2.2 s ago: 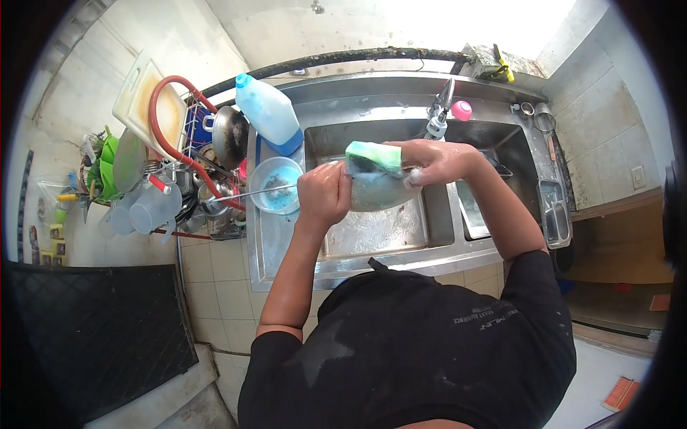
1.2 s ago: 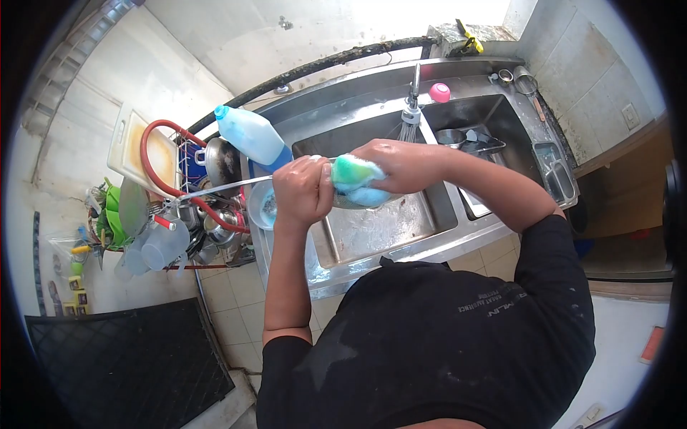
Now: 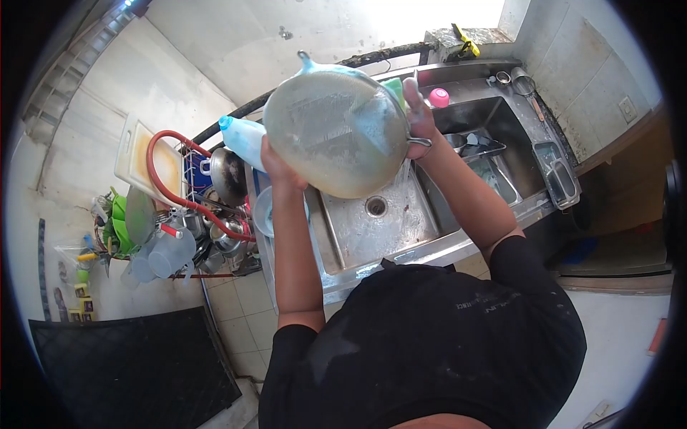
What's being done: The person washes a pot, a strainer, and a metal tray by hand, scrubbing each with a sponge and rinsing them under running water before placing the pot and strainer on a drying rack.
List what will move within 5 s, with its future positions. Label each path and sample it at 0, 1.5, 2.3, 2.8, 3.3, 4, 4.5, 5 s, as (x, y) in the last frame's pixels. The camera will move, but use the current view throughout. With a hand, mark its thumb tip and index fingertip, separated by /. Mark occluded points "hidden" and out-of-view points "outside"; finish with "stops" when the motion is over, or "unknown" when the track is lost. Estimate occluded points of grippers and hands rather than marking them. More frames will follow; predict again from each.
metal mesh strainer: (337, 131) (309, 107) (336, 187) (402, 202) (449, 204) (445, 205) (439, 198) (450, 190)
green and yellow sponge: (394, 92) (383, 141) (451, 178) (502, 156) (475, 194) (445, 180) (481, 185) (419, 224)
left hand: (272, 132)/(291, 118) (265, 142)/(275, 118) (290, 176)/(302, 174) (362, 170)/(378, 176) (419, 189)/(431, 190) (415, 189)/(422, 192) (407, 187)/(412, 192) (417, 180)/(424, 185)
right hand: (408, 80)/(359, 94) (349, 155)/(354, 136) (444, 187)/(431, 179) (500, 162)/(497, 158) (480, 188)/(481, 173) (461, 169)/(459, 157) (484, 167)/(482, 162) (446, 204)/(440, 196)

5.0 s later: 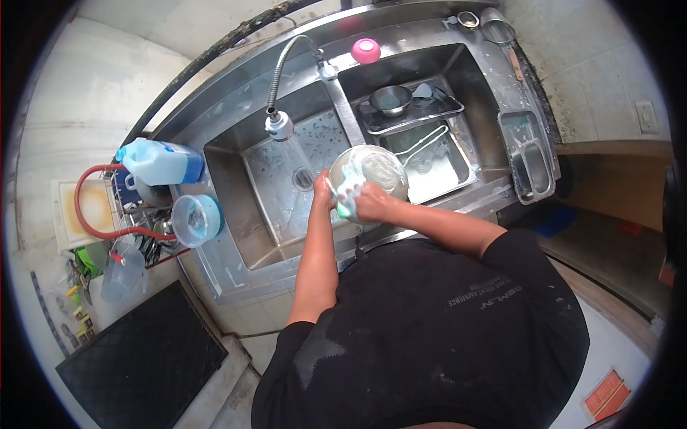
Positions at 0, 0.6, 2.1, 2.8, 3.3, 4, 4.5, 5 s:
metal mesh strainer: (371, 175) (326, 164) (299, 200) (295, 188) (306, 170) (299, 161) (295, 155) (287, 163)
green and yellow sponge: (347, 202) (417, 156) (196, 212) stops
left hand: (328, 167)/(338, 171) (283, 168)/(298, 161) (265, 199)/(278, 194) (267, 198)/(283, 187) (266, 171)/(282, 164) (290, 144)/(284, 137) (302, 144)/(282, 127) (308, 150)/(299, 134)
right hand: (353, 207)/(345, 198) (395, 176)/(396, 157) (289, 128)/(290, 143) (280, 134)/(281, 149) (322, 147)/(292, 153) (326, 201)/(325, 204) stops

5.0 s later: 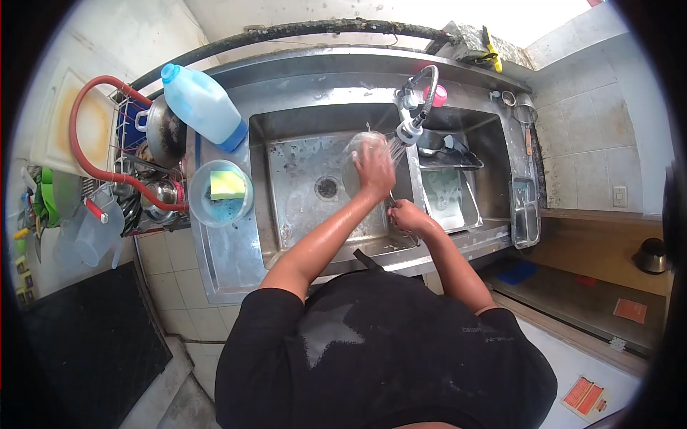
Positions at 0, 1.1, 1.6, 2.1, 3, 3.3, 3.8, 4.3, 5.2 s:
metal mesh strainer: (363, 166) (383, 166) (392, 150) (347, 98) (373, 167) (382, 179) (408, 177) (394, 154) (355, 148)
left hand: (388, 161)/(384, 144) (368, 143)/(362, 127) (350, 147)/(369, 143) (297, 113)/(315, 99) (346, 148)/(330, 146) (358, 124)/(369, 131) (379, 168)/(379, 162) (355, 143)/(381, 133) (355, 149)/(380, 143)
right hand: (392, 210)/(390, 215) (412, 222)/(419, 228) (408, 210)/(405, 216) (381, 167)/(376, 169) (394, 200)/(391, 192) (406, 216)/(411, 209) (440, 215)/(442, 201) (415, 202)/(420, 195) (393, 184)/(388, 177)

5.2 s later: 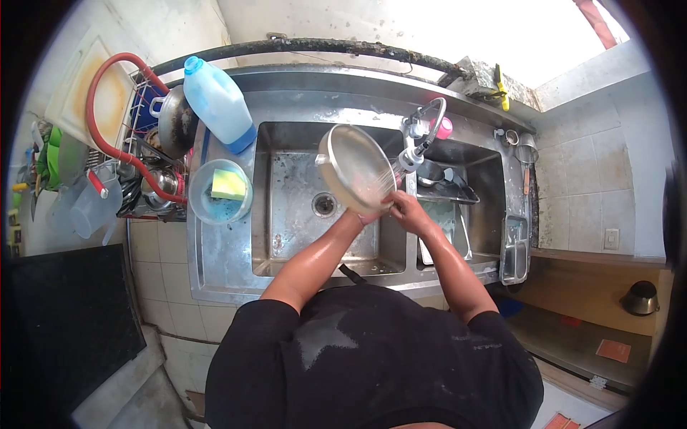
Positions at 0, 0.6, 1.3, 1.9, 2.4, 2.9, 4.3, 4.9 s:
metal mesh strainer: (357, 168) (361, 184) (363, 188) (343, 157) (365, 143) (371, 149) (376, 171) (362, 203)
left hand: (357, 169)/(382, 167) (359, 174)/(382, 170) (366, 174)/(377, 167) (338, 141)/(361, 132) (343, 172)/(363, 168) (381, 184)/(390, 192) (322, 162)/(356, 159) (340, 174)/(342, 183)
right hand: (389, 207)/(385, 201) (391, 227)/(390, 219) (381, 185)/(384, 194) (378, 173)/(375, 184) (385, 177)/(389, 180) (391, 187)/(397, 193) (392, 204)/(400, 217) (390, 215)/(380, 237)

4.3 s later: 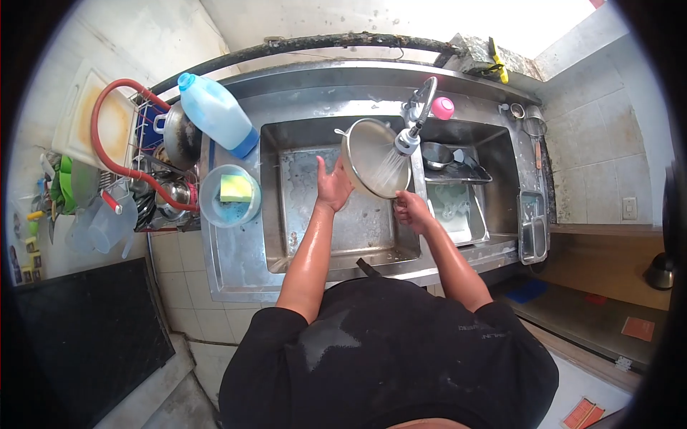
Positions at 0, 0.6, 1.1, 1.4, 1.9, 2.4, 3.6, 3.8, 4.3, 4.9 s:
metal mesh strainer: (377, 159) (369, 192) (367, 159) (356, 161) (401, 170) (396, 186) (380, 171) (385, 165) (390, 178) (389, 204)
left hand: (320, 155)/(354, 148) (345, 166)/(349, 174) (353, 167)/(348, 160) (333, 180)/(349, 177) (366, 162)/(360, 161) (402, 170)/(388, 150) (403, 168)/(391, 148) (369, 151)/(361, 138) (357, 159)/(364, 159) (363, 165)/(371, 176)
right hand: (397, 190)/(406, 202) (397, 201)/(388, 224) (368, 176)/(365, 175) (369, 181)/(366, 184) (411, 219)/(409, 227) (409, 229)/(410, 234) (392, 210)/(396, 213) (397, 208)/(396, 210) (403, 227)/(404, 230) (412, 258)/(414, 263)

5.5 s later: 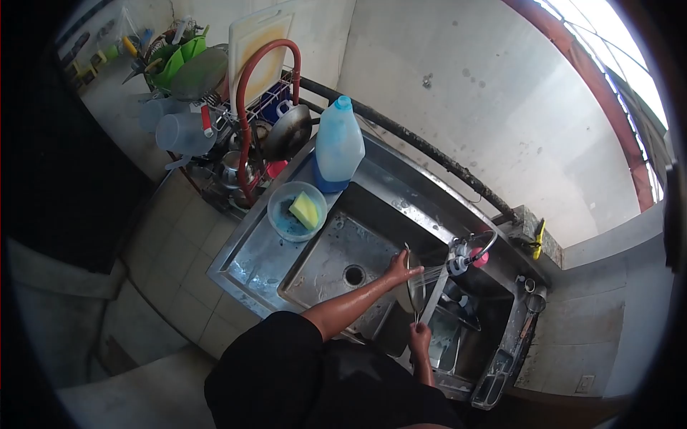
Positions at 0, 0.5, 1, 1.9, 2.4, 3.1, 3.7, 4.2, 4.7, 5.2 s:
metal mesh strainer: (411, 284) (417, 233) (417, 214) (425, 272) (428, 245) (419, 240) (424, 281) (411, 291) (444, 260) (428, 270)
left hand: (420, 268)/(409, 250) (393, 239)/(395, 218) (394, 205)/(397, 192) (407, 239)/(413, 246) (393, 250)/(403, 248) (391, 247)/(403, 245) (441, 283)/(438, 262) (402, 267)/(396, 259) (335, 238)/(361, 245) (309, 230)/(339, 242)
right hand: (411, 324)/(412, 327) (414, 282)/(412, 286) (424, 257)/(404, 269) (422, 313)/(422, 316) (419, 284)/(414, 289) (411, 278)/(405, 280) (410, 314)/(407, 317) (413, 323)/(410, 329) (422, 318)/(411, 325) (400, 327)/(400, 337)

